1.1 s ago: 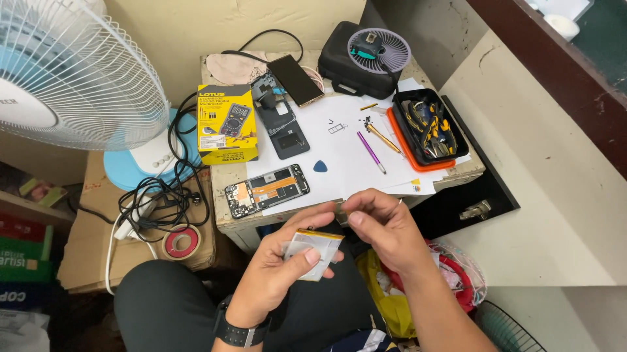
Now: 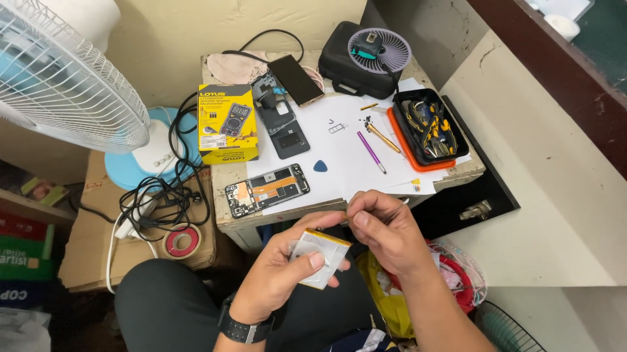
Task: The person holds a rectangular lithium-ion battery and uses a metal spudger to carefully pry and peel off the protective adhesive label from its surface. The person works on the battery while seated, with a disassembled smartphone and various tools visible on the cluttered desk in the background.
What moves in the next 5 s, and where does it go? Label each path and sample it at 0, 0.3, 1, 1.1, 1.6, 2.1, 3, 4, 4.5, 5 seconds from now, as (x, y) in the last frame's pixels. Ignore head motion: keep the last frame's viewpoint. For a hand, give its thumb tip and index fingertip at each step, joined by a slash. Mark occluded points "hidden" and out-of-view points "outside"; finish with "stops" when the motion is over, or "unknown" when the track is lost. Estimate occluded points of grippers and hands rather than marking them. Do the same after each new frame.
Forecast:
silver lithium-ion battery: (319, 258) (321, 257) (324, 258) (323, 257) (315, 255) (309, 250) (305, 248) (290, 285) (283, 292) (284, 293)
metal tweezers (spudger): (405, 202) (406, 201) (409, 199) (413, 199) (415, 177) (399, 98) (358, 91) (361, 253) (348, 253) (347, 255)
small yellow tape strip: (345, 220) (348, 218) (357, 192) (361, 188) hidden hidden (360, 111) (337, 124) stops
left hand: (323, 254)/(340, 217) (325, 254)/(343, 222) (330, 257)/(347, 227) (328, 254)/(344, 225) (321, 247)/(339, 222) (315, 238)/(329, 217) (312, 235)/(325, 219) (289, 261)/(309, 249) (281, 270)/(302, 255) (282, 271)/(303, 255)
right hand: (356, 216)/(349, 216) (357, 217)/(351, 218) (365, 205)/(361, 208) (361, 204)/(359, 204) (387, 160)/(379, 167) (381, 98)/(377, 99) (364, 97)/(363, 97) (337, 259)/(343, 249) (326, 265)/(329, 251) (324, 267)/(329, 254)

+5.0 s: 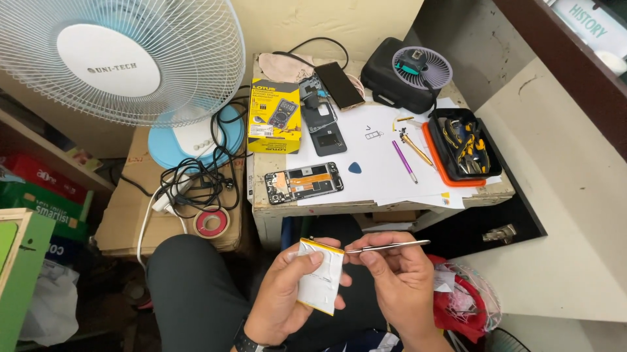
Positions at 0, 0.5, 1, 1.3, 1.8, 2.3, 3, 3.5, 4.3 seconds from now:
silver lithium-ion battery: (319, 276) (321, 274) (321, 274) (322, 271) (327, 272) (331, 272) (332, 271) (334, 274) (322, 271)
metal tweezers (spudger): (388, 246) (380, 278) (379, 278) (381, 273) (359, 282) (359, 277) (360, 275) (376, 273) (389, 253)
left hand: (321, 254)/(339, 245) (321, 250)/(338, 238) (323, 250)/(338, 238) (324, 249)/(338, 238) (333, 258)/(349, 242) (336, 261)/(352, 240) (337, 261)/(354, 246) (338, 261)/(351, 242) (322, 248)/(338, 241)
right hand: (365, 254)/(369, 243) (359, 270)/(366, 263) (359, 270)/(365, 264) (359, 264)/(365, 258) (338, 274)/(341, 267) (337, 269)/(339, 262) (341, 267)/(343, 261) (353, 265)/(361, 257) (367, 254)/(372, 247)

